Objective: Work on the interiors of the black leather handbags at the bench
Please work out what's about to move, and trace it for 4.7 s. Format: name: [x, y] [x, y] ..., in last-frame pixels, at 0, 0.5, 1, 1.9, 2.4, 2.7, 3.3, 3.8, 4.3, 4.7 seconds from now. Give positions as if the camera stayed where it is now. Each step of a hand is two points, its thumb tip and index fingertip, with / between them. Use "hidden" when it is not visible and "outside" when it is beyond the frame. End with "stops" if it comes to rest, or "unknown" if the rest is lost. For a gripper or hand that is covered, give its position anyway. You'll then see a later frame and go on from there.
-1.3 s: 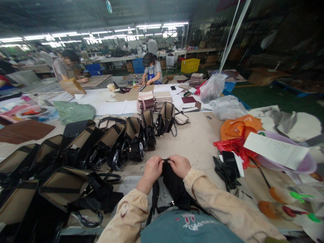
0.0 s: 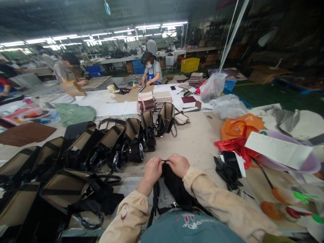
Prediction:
left hand: [162, 162]/[162, 164] [161, 162]/[162, 164] [161, 161]/[162, 163] [161, 160]/[161, 161] [157, 162]/[155, 157] [157, 161]/[155, 164] [156, 160]/[153, 164] stops

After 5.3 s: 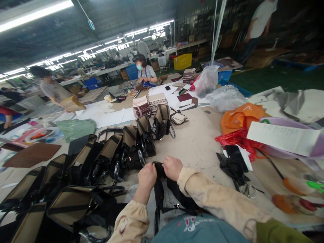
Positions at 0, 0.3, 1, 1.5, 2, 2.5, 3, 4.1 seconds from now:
black leather handbag: [170, 188] [169, 188] [170, 187] [170, 187] [173, 182] stops
left hand: [154, 164]/[152, 168] [153, 164]/[152, 168] [153, 164]/[153, 166] [156, 164]/[158, 164] [160, 162]/[161, 158] [160, 159]/[161, 158] [160, 157]/[162, 158] [160, 156]/[160, 157]
right hand: [163, 165]/[165, 166] [163, 165]/[165, 166] [164, 164]/[165, 165] [165, 162]/[167, 163] [169, 156]/[171, 157] [168, 156]/[171, 156] [168, 155]/[171, 156] [164, 158]/[166, 157]

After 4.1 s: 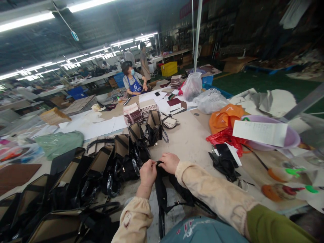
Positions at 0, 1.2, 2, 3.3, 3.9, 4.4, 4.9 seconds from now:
right hand: [159, 164]/[161, 163] [158, 165]/[159, 163] [157, 163]/[160, 164] [165, 162]/[168, 163] [165, 164]/[166, 160] [163, 159]/[164, 162] [169, 157]/[169, 152]

